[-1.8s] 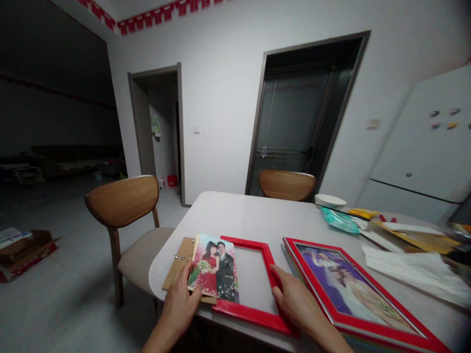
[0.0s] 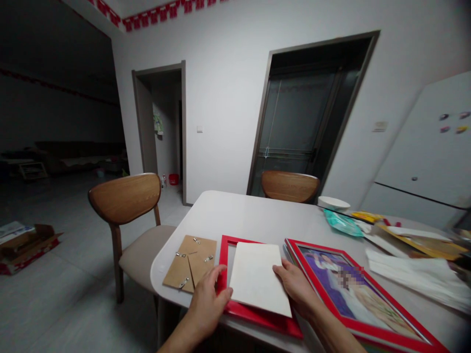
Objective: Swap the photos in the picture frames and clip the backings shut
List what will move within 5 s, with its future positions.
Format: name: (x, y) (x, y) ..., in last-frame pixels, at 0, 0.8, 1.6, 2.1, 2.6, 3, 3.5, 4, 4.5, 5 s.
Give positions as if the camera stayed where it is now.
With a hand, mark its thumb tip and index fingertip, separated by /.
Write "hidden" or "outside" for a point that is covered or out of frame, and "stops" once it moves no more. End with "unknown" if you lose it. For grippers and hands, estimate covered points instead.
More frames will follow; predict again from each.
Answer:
red picture frame: (258, 286) (253, 277) (253, 277) (253, 277) (241, 274) (244, 277) (242, 278) (242, 274) (240, 277) (237, 278)
photo of couple in red dress and dark suit: (259, 277) (247, 275) (252, 263) hidden hidden hidden hidden hidden hidden hidden
brown backing board with clips: (191, 263) (195, 267) (216, 265) (248, 274) (241, 271) (244, 275) (242, 276) (241, 269) (237, 268) (234, 274)
white paper sheet: (259, 277) (247, 275) (252, 263) hidden hidden hidden hidden hidden hidden hidden
left hand: (228, 290)/(226, 267) (199, 301)/(198, 273) (212, 302)/(209, 274) (244, 301)/(247, 296) (243, 319)/(236, 297) (237, 322)/(232, 303) (235, 320)/(229, 302) (238, 318)/(230, 300) (235, 320)/(230, 303) (235, 326)/(228, 305)
right hand: (272, 267)/(265, 254) (254, 266)/(255, 254) (237, 298)/(226, 271) (272, 296)/(263, 279) (257, 290)/(250, 280) (258, 271)/(252, 265) (258, 274)/(254, 276) (244, 310)/(234, 302) (234, 276)/(227, 269) (224, 263)/(223, 268)

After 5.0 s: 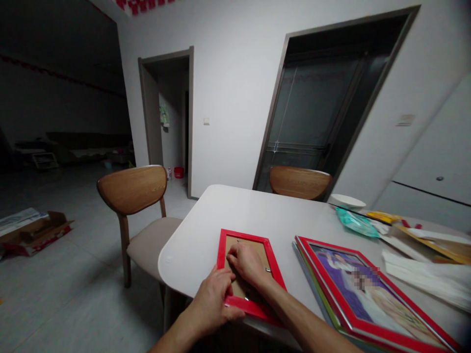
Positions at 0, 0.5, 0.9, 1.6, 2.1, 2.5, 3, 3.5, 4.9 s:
red picture frame: (249, 274) (251, 279) (253, 280) (295, 254) (391, 286) (377, 292) (258, 227) stops
photo of couple in red dress and dark suit: hidden hidden hidden hidden (380, 279) (374, 288) (257, 225) stops
brown backing board with clips: (247, 270) (249, 277) (250, 280) (277, 246) hidden hidden hidden hidden hidden
stack of frames with purple wedding photo on top: (362, 289) (362, 289) (362, 289) (362, 289) (362, 289) (363, 318) (255, 247) (254, 220) (254, 220)
left hand: (244, 319)/(236, 298) (243, 326)/(236, 303) (243, 337)/(240, 299) (302, 299)/(281, 281) (373, 328)/(348, 281) outside/(324, 277) (235, 249)/(234, 224) (234, 209)/(224, 190) (262, 230)/(267, 254)
right hand: (231, 257)/(230, 262) (242, 241)/(243, 245) (245, 238)/(245, 244) (275, 262)/(263, 261) (405, 273)/(391, 256) (414, 301)/(386, 293) (275, 232)/(268, 230) (291, 206)/(304, 181) (273, 213)/(276, 234)

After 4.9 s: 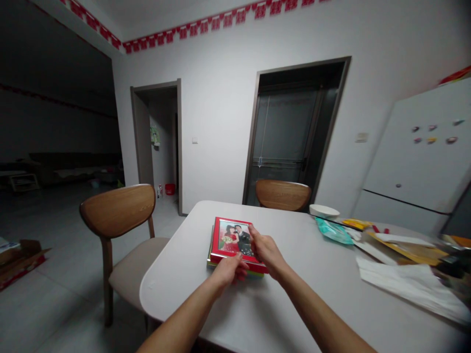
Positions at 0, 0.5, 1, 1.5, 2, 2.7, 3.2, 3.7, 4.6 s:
red picture frame: (237, 241) (236, 236) (258, 273) (261, 317) (245, 309) stops
photo of couple in red dress and dark suit: (235, 238) (235, 233) (263, 265) hidden hidden hidden hidden hidden hidden
brown backing board with clips: hidden hidden hidden (258, 311) (245, 299) (245, 305) (244, 300) (241, 302) (243, 308)
left hand: (241, 245)/(248, 270) (239, 257)/(237, 255) (254, 267)/(255, 263) unknown
right hand: (249, 228)/(254, 249) (242, 259)/(239, 251) (263, 272)/(261, 255) (295, 300)/(287, 281) (272, 297)/(265, 284) (264, 289)/(259, 289) (222, 287)/(222, 291) (241, 306)/(232, 300) (236, 270)/(233, 271)

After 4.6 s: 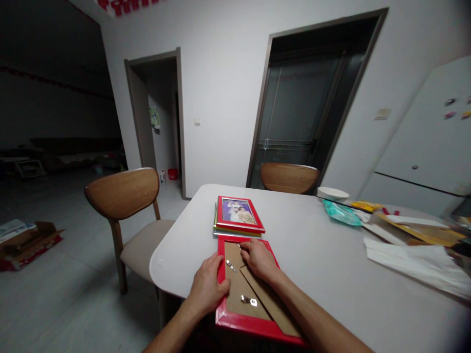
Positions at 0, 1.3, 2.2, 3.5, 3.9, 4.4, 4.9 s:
red picture frame: (252, 286) (260, 285) (271, 283) (271, 283) (271, 283) (267, 284) (284, 288)
brown backing board with clips: (249, 283) (201, 265) (200, 265) (225, 273) (191, 266) (198, 268) (190, 267)
white paper sheet: hidden hidden hidden (254, 282) (264, 276) (260, 280) (274, 275)
left hand: (225, 280)/(224, 256) (188, 251)/(186, 258) (185, 252)/(187, 254) (203, 260)/(203, 265) (174, 254)/(174, 256) (191, 265)/(192, 249) (282, 330)/(260, 267)
right hand: (242, 250)/(239, 250) (269, 264)/(269, 249) (263, 258)/(258, 249) (252, 253)/(238, 260) (277, 260)/(278, 273) (278, 266)/(280, 264) (284, 254)/(278, 240)

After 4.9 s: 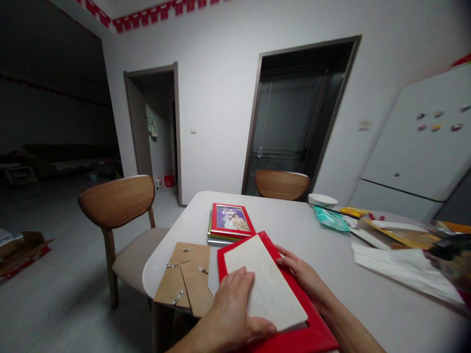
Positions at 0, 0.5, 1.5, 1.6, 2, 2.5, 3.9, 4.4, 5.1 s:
red picture frame: (269, 292) (254, 290) (261, 295) (262, 296) (262, 296) (262, 296) (260, 293) stops
photo of couple in red dress and dark suit: hidden (246, 280) (222, 283) (222, 283) (221, 279) (234, 263) (256, 289) (251, 273) (251, 273)
brown backing board with clips: (185, 277) (185, 277) (185, 277) (185, 277) (185, 277) (185, 277) (185, 277) (187, 277) (219, 272)
white paper sheet: (265, 282) (248, 280) hidden hidden hidden (232, 263) (256, 289) (251, 273) (251, 273)
left hand: (272, 338)/(252, 274) (284, 321)/(280, 273) (200, 294)/(204, 277) (205, 303)/(211, 281) (212, 317)/(226, 282) (228, 277)/(228, 260) outside/(252, 313) (185, 316)/(187, 278) (216, 308)/(216, 283)
right hand: (274, 261)/(269, 248) (269, 260)/(267, 241) (271, 271)/(267, 261) (264, 272)/(259, 262) (232, 268)/(227, 262) (252, 258)/(244, 254) (270, 272)/(270, 261) (236, 282)/(233, 271) (249, 298)/(237, 276)

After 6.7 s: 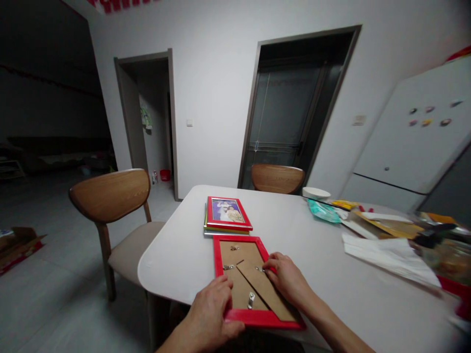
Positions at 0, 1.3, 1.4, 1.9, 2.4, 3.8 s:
left hand: (239, 327)/(236, 308) (236, 331)/(232, 312) (236, 330)/(233, 313) (237, 327)/(233, 313) (236, 330)/(233, 313) (252, 339)/(252, 308)
right hand: (268, 268)/(262, 269) (261, 268)/(257, 270) (246, 267)/(242, 270) (225, 267)/(228, 278) (254, 301)/(244, 308) (266, 242)/(262, 243)

